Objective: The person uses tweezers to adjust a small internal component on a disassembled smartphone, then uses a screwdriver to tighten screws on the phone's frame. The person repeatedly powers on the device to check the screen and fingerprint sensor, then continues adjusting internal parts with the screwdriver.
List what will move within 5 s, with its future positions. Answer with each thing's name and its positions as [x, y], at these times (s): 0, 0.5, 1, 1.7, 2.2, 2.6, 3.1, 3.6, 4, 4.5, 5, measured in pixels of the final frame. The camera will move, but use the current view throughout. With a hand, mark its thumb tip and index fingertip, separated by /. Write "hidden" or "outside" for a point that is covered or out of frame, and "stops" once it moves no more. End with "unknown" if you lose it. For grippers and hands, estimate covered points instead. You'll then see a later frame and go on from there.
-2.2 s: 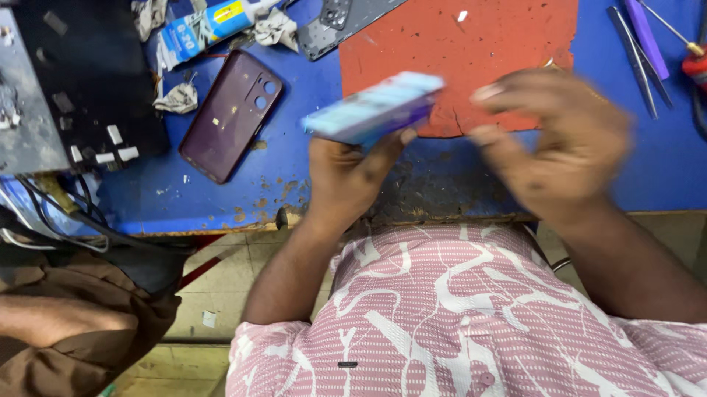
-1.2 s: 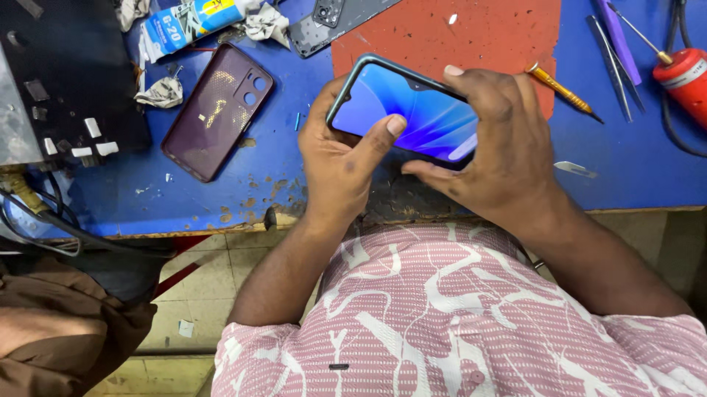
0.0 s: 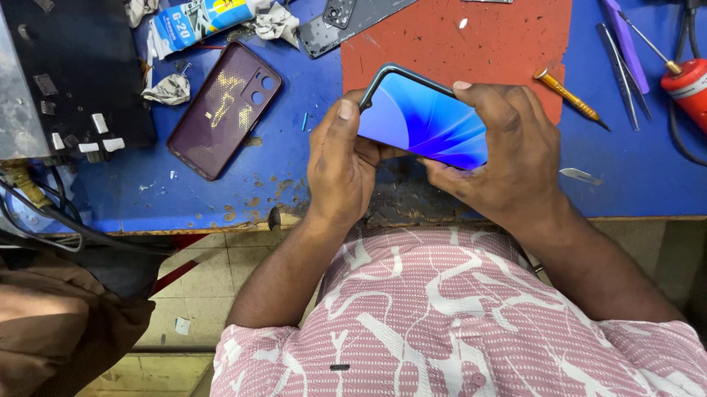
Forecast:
light blue smartphone without back cover: [426, 119] [427, 117] [421, 96] [402, 113] [402, 123] [402, 125] [404, 125] [404, 129] [401, 110] [412, 122] [409, 123]
left hand: [340, 105]/[387, 94] [340, 103]/[391, 91] [352, 106]/[403, 102] [337, 109]/[428, 92] [335, 118]/[438, 123] [341, 119]/[436, 125] [345, 120]/[435, 128] [346, 118]/[441, 122] [343, 103]/[411, 101] [354, 110]/[437, 116] [348, 117]/[440, 127]
right hand: [425, 150]/[467, 88] [424, 149]/[472, 85] [410, 164]/[479, 68] [454, 140]/[471, 115] [468, 132]/[473, 120] [459, 135]/[464, 126] [461, 134]/[466, 129] [461, 135]/[465, 127] [433, 180]/[418, 172] [467, 145]/[462, 118] [467, 135]/[471, 129]

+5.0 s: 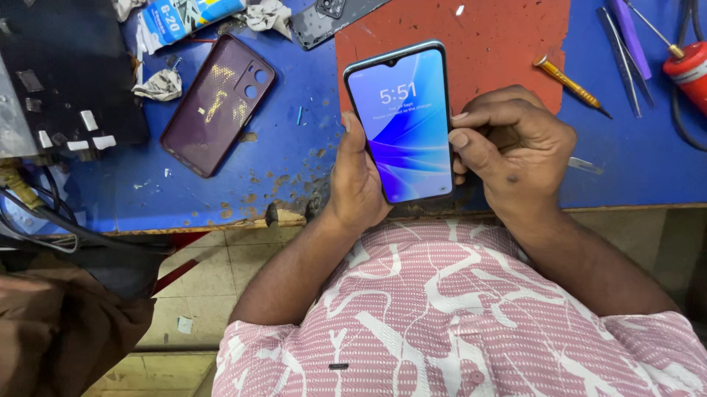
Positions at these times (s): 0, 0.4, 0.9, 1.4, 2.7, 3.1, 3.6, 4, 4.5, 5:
light blue smartphone without back cover: [400, 122] [400, 128] [405, 123] [406, 120] [395, 117] [392, 130] [414, 132] [411, 134] [417, 127] [421, 111]
left hand: [338, 119]/[432, 125] [341, 120]/[437, 117] [343, 118]/[436, 121] [349, 137]/[368, 79] [393, 116]/[354, 88] [385, 147]/[349, 109] [396, 179]/[374, 109] [395, 179]/[377, 122] [404, 175]/[384, 107] [401, 157]/[373, 66]
right hand: [459, 134]/[463, 127] [455, 134]/[460, 127] [458, 134]/[465, 129] [435, 146]/[454, 122] [425, 130]/[434, 123] [431, 164]/[423, 81] [430, 175]/[446, 90] [415, 182]/[436, 88] [404, 178]/[438, 79] [452, 153]/[427, 96]

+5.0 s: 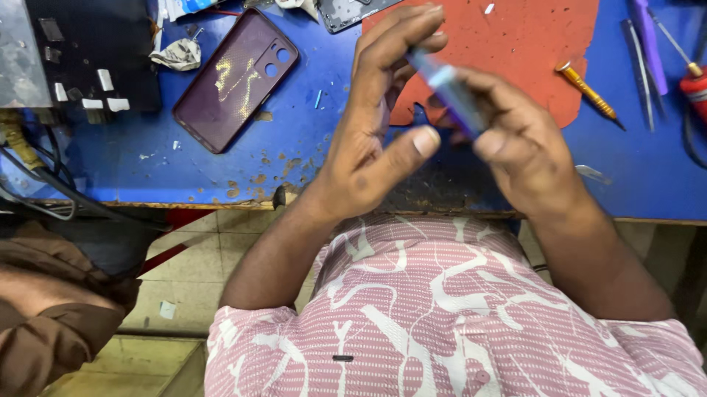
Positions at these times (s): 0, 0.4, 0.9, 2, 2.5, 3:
light blue smartphone without back cover: [449, 97] [454, 112] [453, 113] [438, 109] [426, 103] [428, 102]
left hand: [431, 138]/[413, 41] [422, 113]/[431, 36] [410, 112]/[427, 35] [436, 120]/[410, 42] [459, 134]/[400, 38] [465, 138]/[395, 34]
right hand: [479, 140]/[452, 85] [513, 111]/[433, 112] [516, 112]/[432, 109] [444, 159]/[449, 110] [457, 160]/[453, 105] [459, 162]/[457, 98]

